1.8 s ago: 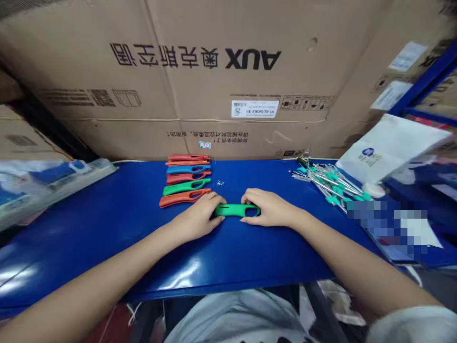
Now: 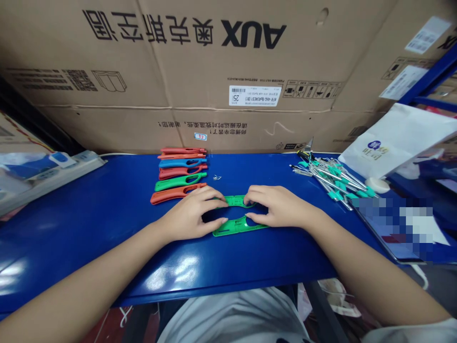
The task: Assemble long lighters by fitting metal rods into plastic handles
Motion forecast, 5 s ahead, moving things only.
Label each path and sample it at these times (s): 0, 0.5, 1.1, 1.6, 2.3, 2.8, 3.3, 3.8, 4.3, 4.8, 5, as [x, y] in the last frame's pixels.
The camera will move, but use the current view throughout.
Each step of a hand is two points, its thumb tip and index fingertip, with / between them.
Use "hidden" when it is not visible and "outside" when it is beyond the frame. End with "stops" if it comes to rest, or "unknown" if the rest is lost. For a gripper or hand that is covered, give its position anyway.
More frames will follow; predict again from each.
green plastic handle half: [236, 200] [235, 201] [228, 190] stops
green plastic handle half: [238, 227] [238, 218] [239, 217] [231, 204] [231, 204] [231, 204] [228, 204] [229, 203] [231, 218] [229, 207] [228, 206]
metal rod with teal tip and wired igniter: hidden hidden hidden hidden [263, 180] [258, 185] [252, 196] stops
left hand: [226, 219]/[232, 209] [225, 212]/[228, 208] [229, 223]/[240, 207] [228, 228]/[245, 211] [223, 215]/[232, 199] [221, 206]/[227, 196] [221, 206]/[226, 199] [225, 207]/[227, 207] [222, 210]/[220, 215] [222, 211]/[226, 206] [223, 212]/[227, 209]
right hand: [248, 215]/[247, 210] [248, 214]/[248, 210] [316, 173]/[315, 169] [309, 172]/[314, 168] [257, 182]/[261, 183] [254, 187]/[255, 187] [250, 197]/[247, 200] [250, 204]/[247, 204] [253, 204]/[252, 208] [253, 204]/[251, 204] [254, 203]/[252, 204]

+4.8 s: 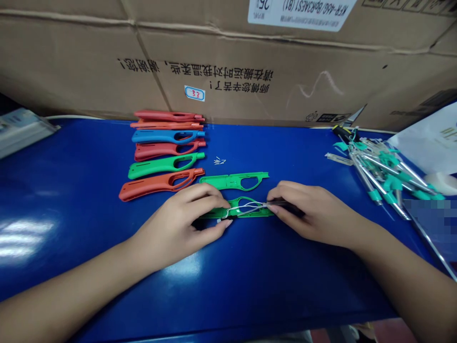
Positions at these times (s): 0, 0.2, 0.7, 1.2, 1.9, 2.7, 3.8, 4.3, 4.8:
left hand: [226, 219]/[233, 211] [227, 220]/[234, 215] [219, 207]/[229, 195] [220, 206]/[230, 198] [222, 208]/[234, 201] [224, 225]/[238, 203] [226, 221]/[234, 201] [223, 220]/[234, 200] [224, 217]/[236, 199]
right hand: [273, 209]/[267, 206] [274, 208]/[270, 206] [273, 208]/[269, 206] [274, 208]/[271, 205] [273, 211]/[266, 209] [284, 204]/[277, 202] [282, 207]/[279, 207] [284, 208]/[282, 207] [284, 205]/[280, 202]

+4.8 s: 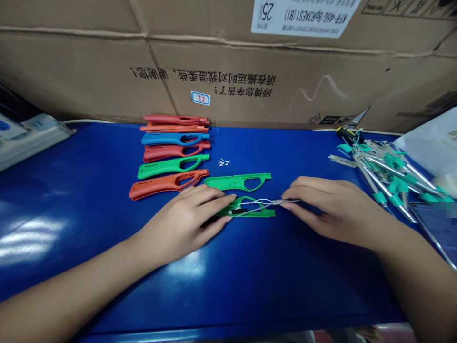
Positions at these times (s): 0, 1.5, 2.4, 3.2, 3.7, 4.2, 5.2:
metal rod with teal tip and wired igniter: [282, 201] [281, 209] [279, 212] [279, 213] [278, 219] [275, 217] [280, 216]
left hand: [228, 217]/[239, 199] [229, 208]/[239, 201] [231, 217]/[240, 202] [232, 220]/[242, 206] [237, 225]/[246, 211] [230, 222]/[239, 207] [233, 224]/[241, 210]
right hand: [287, 205]/[283, 202] [286, 214]/[280, 214] [284, 214]/[278, 218] [275, 211]/[277, 213] [275, 214]/[284, 221] [269, 213]/[278, 219] [260, 222]/[258, 224]

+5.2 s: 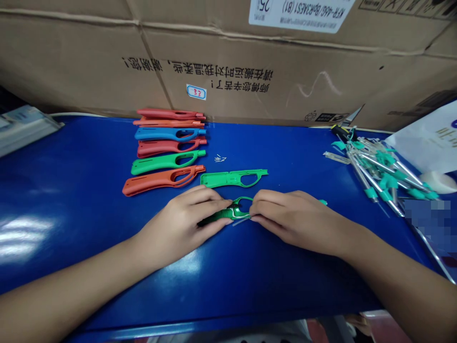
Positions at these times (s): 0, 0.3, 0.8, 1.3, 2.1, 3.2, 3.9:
green plastic handle half: [233, 211] [234, 210] [234, 215] [233, 217] [232, 218] [243, 215] [238, 213]
metal rod with teal tip and wired igniter: [275, 211] [275, 210] [277, 216] [278, 219] hidden [278, 220] [285, 212]
left hand: [228, 219]/[236, 205] [229, 219]/[236, 204] [234, 223]/[243, 210] [235, 224]/[241, 210] [232, 224]/[243, 204] [222, 227]/[248, 214] [223, 223]/[243, 209]
right hand: [255, 217]/[254, 219] [258, 226]/[259, 230] [250, 215]/[244, 212] [250, 213]/[238, 210] [244, 214]/[247, 216] [265, 206]/[262, 206] [344, 157]/[343, 148]

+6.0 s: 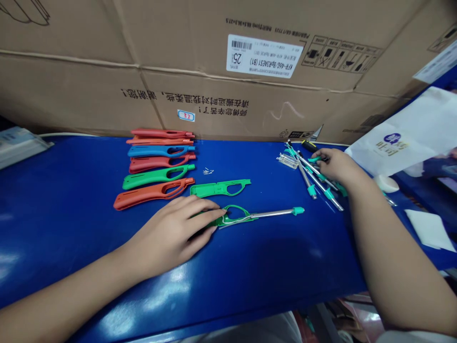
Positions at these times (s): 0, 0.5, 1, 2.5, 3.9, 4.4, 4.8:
metal rod with teal tip and wired igniter: [266, 214] [266, 214] [266, 214] [266, 214] [254, 218] stops
small teal plastic trigger: hidden [299, 153] [248, 189] [244, 194] stops
left hand: [212, 226]/[228, 217] [213, 228]/[230, 218] [213, 226]/[228, 215] [214, 224]/[224, 215] [213, 228]/[219, 218] stops
right hand: [310, 162]/[313, 161] [299, 154]/[293, 146] [257, 191]/[252, 194] [256, 202]/[257, 195] [249, 222]/[243, 225] stops

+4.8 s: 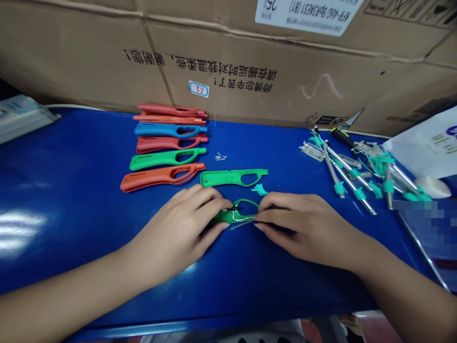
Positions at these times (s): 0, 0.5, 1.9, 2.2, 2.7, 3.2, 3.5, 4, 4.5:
small teal plastic trigger: [260, 190] [258, 192] [246, 216] stops
left hand: [225, 222]/[232, 211] [227, 225]/[234, 212] [228, 226]/[236, 213] [227, 226]/[236, 215] [227, 226]/[236, 214] [227, 226]/[236, 214] [228, 227]/[241, 211] [224, 228]/[245, 216] [228, 228]/[242, 209]
right hand: [264, 221]/[257, 223] [267, 198]/[268, 199] [262, 219]/[256, 222] [260, 220]/[254, 222] [261, 221]/[251, 222] [260, 221]/[253, 225] [255, 219]/[253, 215] [252, 217]/[256, 214] [251, 216]/[255, 216]

